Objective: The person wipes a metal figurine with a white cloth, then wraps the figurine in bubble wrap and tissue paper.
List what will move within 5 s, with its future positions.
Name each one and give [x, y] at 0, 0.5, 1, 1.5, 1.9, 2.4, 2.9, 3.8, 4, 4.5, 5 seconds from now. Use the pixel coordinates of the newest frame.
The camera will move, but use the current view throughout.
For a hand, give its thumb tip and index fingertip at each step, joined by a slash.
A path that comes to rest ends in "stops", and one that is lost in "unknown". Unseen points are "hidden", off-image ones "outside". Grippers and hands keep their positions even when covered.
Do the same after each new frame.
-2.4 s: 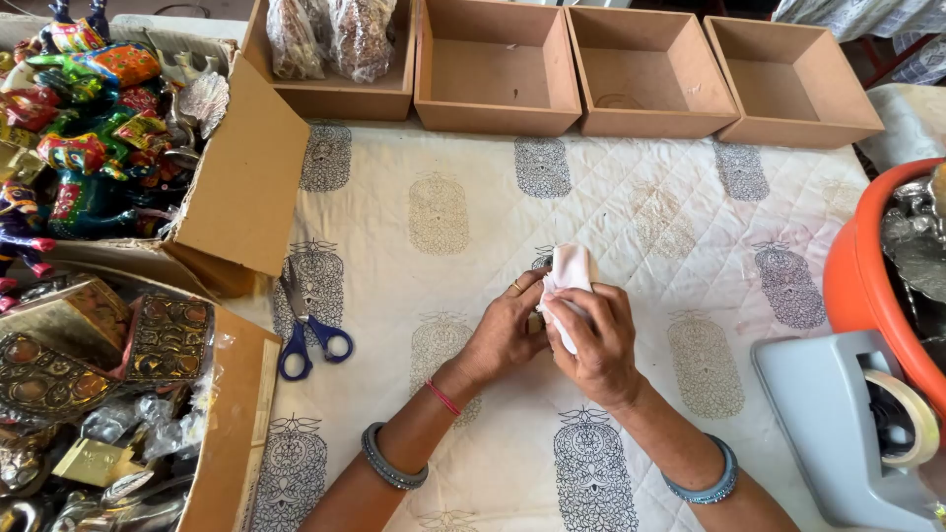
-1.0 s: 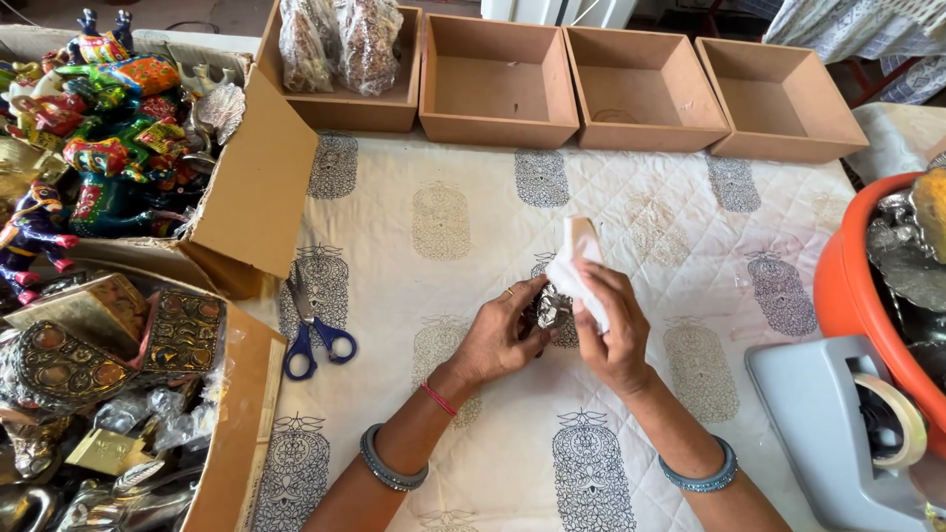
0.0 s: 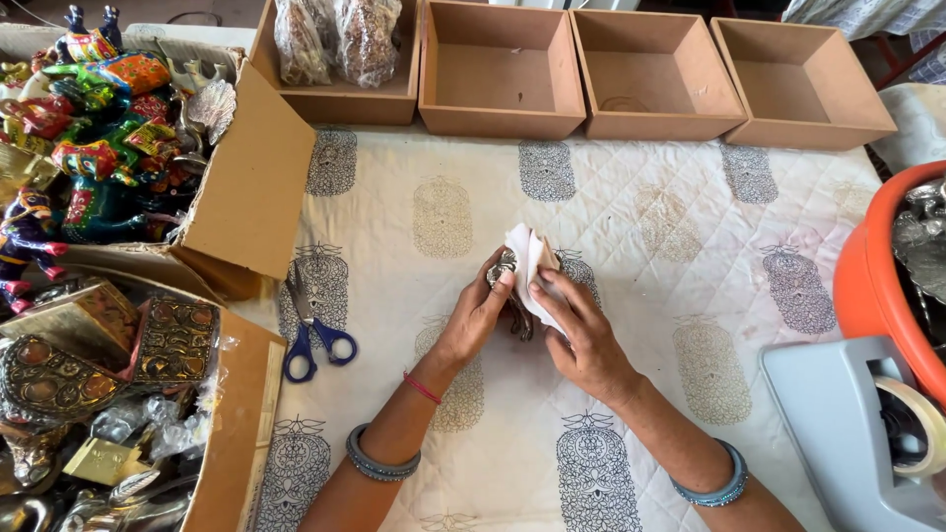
metal lion figurine: [508, 288] [532, 291] [534, 289] [532, 291] [520, 283] [501, 280] [520, 283] [531, 293] [523, 288] [525, 293] [552, 305]
white cloth: [534, 269] [601, 251] [573, 279] [575, 279] [559, 273] [531, 279] [590, 295] [566, 275] [558, 273] [571, 273] [556, 266]
left hand: [509, 272]/[503, 247] [523, 281]/[524, 249] [535, 291]/[528, 255] [539, 294]/[530, 255] [516, 272]/[513, 252] [509, 269]/[501, 250] [506, 267]/[504, 247] [539, 299]/[533, 255] [529, 285]/[516, 253] [525, 282]/[509, 267] [554, 303]/[524, 278]
right hand: [554, 328]/[531, 285] [615, 277]/[609, 252] [586, 302]/[572, 272] [584, 296]/[572, 275] [559, 323]/[543, 290] [530, 332]/[528, 290] [577, 303]/[585, 287] [578, 309]/[562, 288] [563, 319]/[550, 309] [594, 307]/[577, 293] [554, 315]/[555, 284]

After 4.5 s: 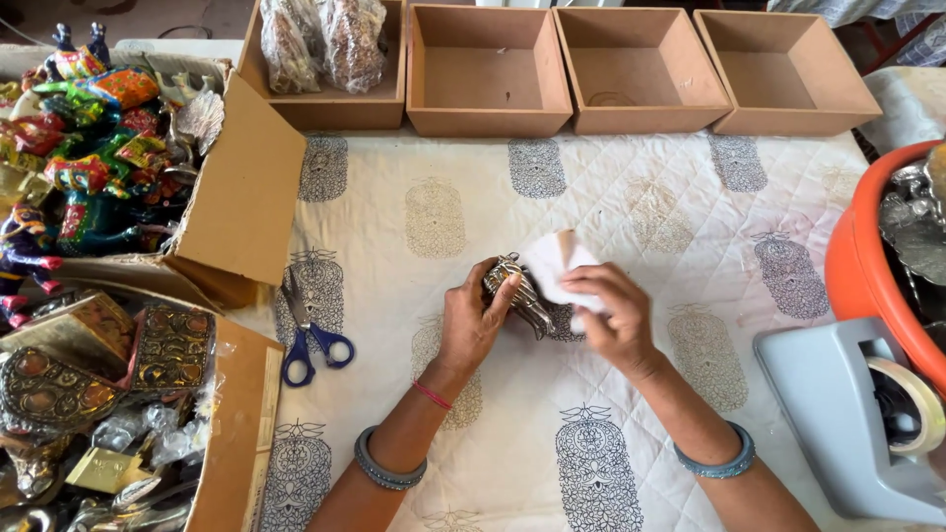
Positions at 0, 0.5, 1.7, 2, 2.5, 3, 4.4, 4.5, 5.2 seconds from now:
metal lion figurine: [516, 290] [542, 301] [519, 270] [497, 294] [525, 300] [527, 295] [486, 267] [489, 268] [496, 278]
white cloth: [562, 269] [547, 262] [549, 288] [541, 316] [535, 271] [544, 263] [503, 292] [506, 286] [537, 285]
left hand: [515, 278]/[500, 264] [544, 299]/[515, 274] [520, 273]/[488, 249] [491, 265]/[480, 268] [545, 309]/[518, 277] [539, 297]/[521, 270] [476, 254]/[483, 243] [479, 256]/[485, 242] [502, 273]/[497, 239]
right hand: [585, 302]/[567, 288] [546, 311]/[546, 280] [549, 319]/[529, 299] [558, 337]/[543, 330] [561, 299]/[553, 280] [570, 294]/[548, 272] [522, 335]/[501, 289] [517, 337]/[495, 291] [547, 309]/[547, 266]

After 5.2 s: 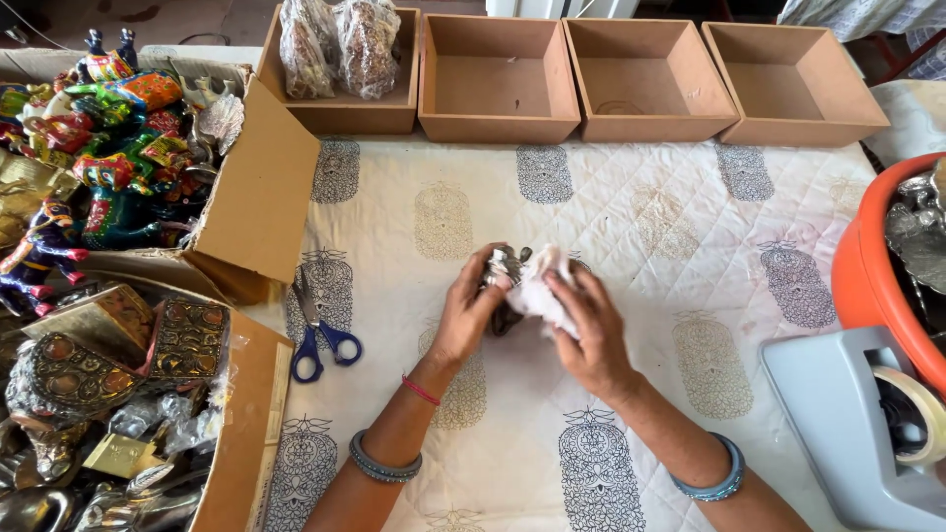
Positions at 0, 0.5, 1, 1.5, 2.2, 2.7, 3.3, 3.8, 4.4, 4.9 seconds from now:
metal lion figurine: [503, 284] [533, 305] [517, 287] [524, 287] [554, 310] [537, 288] [517, 278] [509, 273] [517, 287] [511, 287]
white cloth: [542, 291] [558, 284] [548, 311] [553, 310] [582, 292] [570, 285] [539, 291] [518, 321] [553, 315] [548, 328]
left hand: [508, 279]/[503, 246] [548, 335]/[552, 271] [534, 315]/[520, 256] [532, 315]/[527, 257] [549, 333]/[554, 277] [542, 311]/[533, 265] [514, 281]/[500, 239] [500, 272]/[489, 244] [516, 281]/[513, 259] [513, 278]/[503, 259]
right hand: [552, 315]/[551, 272] [577, 309]/[558, 270] [574, 319]/[553, 286] [573, 324]/[556, 300] [579, 292]/[586, 283] [567, 307]/[568, 279] [546, 328]/[543, 271] [525, 350]/[514, 320] [566, 318]/[551, 296] [555, 327]/[542, 311]

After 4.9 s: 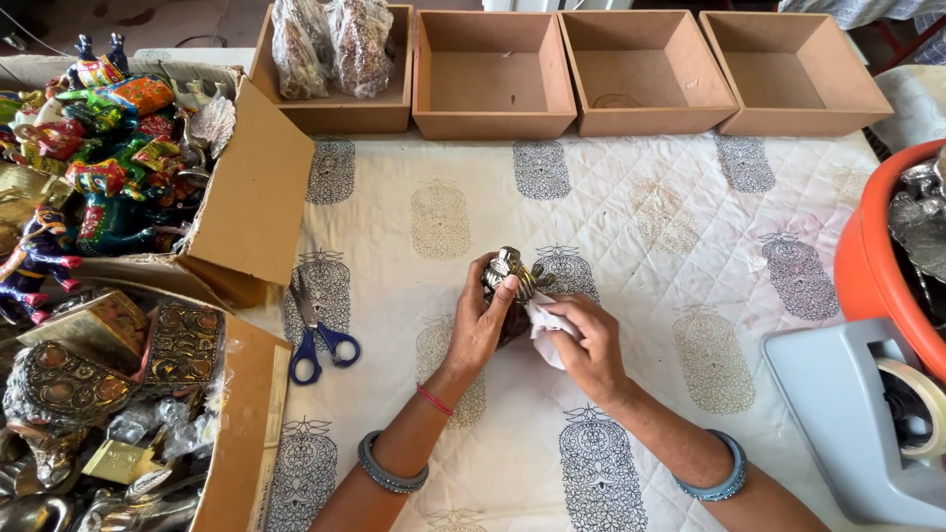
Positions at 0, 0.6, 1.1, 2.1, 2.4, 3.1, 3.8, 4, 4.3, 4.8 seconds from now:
metal lion figurine: [511, 285] [509, 273] [534, 278] [538, 291] [536, 292] [534, 293] [528, 293] [528, 292] [512, 278] [519, 278]
white cloth: [548, 327] [520, 310] [572, 312] [579, 331] [581, 325] [564, 342] [562, 323] [574, 323] [549, 299] [583, 314]
left hand: [512, 277]/[502, 257] [496, 271]/[482, 238] [541, 301]/[514, 243] [554, 310]/[529, 262] [552, 314]/[527, 259] [550, 318]/[528, 261] [547, 323]/[534, 263] [544, 317]/[528, 262] [521, 291]/[505, 259] [521, 287]/[504, 261]
right hand: [556, 325]/[543, 309] [523, 362]/[521, 318] [570, 310]/[560, 282] [576, 302]/[585, 284] [582, 293]/[598, 279] [571, 303]/[563, 280] [564, 313]/[551, 287] [585, 306]/[568, 300] [550, 319]/[542, 288] [585, 297]/[579, 277]

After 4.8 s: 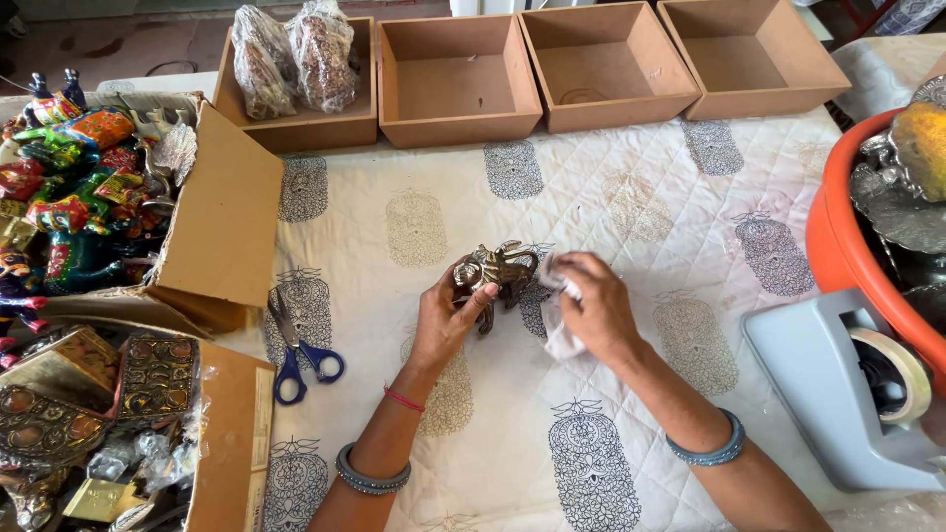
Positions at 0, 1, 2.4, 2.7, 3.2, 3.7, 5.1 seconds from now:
metal lion figurine: [495, 276] [506, 283] [506, 292] [496, 277] [496, 277] [497, 271] [504, 284]
white cloth: [562, 307] [538, 312] [530, 286] [529, 304] [520, 281] [507, 319] [538, 295]
left hand: [496, 285]/[479, 261] [521, 307]/[498, 257] [525, 315]/[505, 257] [513, 293]/[488, 247] [509, 306]/[487, 247] [511, 304]/[480, 252] [529, 326]/[505, 255]
right hand: [562, 291]/[555, 271] [548, 304]/[537, 277] [548, 310]/[520, 287] [552, 317]/[528, 300] [523, 308]/[507, 283] [521, 332]/[499, 316] [533, 322]/[527, 294]

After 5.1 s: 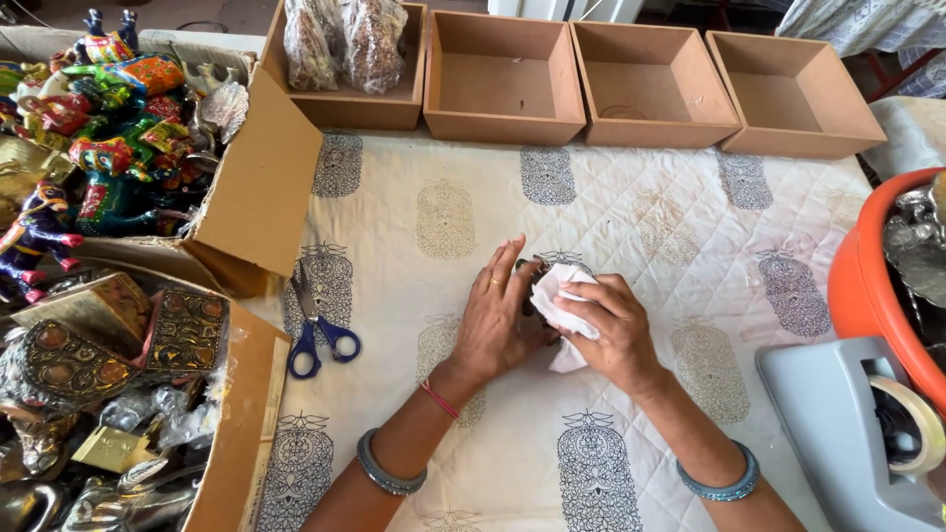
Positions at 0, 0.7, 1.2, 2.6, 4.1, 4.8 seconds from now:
metal lion figurine: [531, 288] [553, 282] [547, 283] [543, 282] [522, 284] [532, 292]
white cloth: [565, 303] [605, 301] [573, 302] [570, 301] [593, 311] [558, 357]
left hand: [551, 333]/[537, 259] [540, 305]/[513, 268] [542, 308]/[514, 278] [540, 309]/[516, 292] [493, 271]/[502, 264] [510, 274]/[523, 255]
right hand: [556, 329]/[556, 301] [608, 282]/[609, 250] [575, 318]/[579, 279] [568, 305]/[576, 280] [588, 285]/[584, 293] [551, 322]/[537, 302]

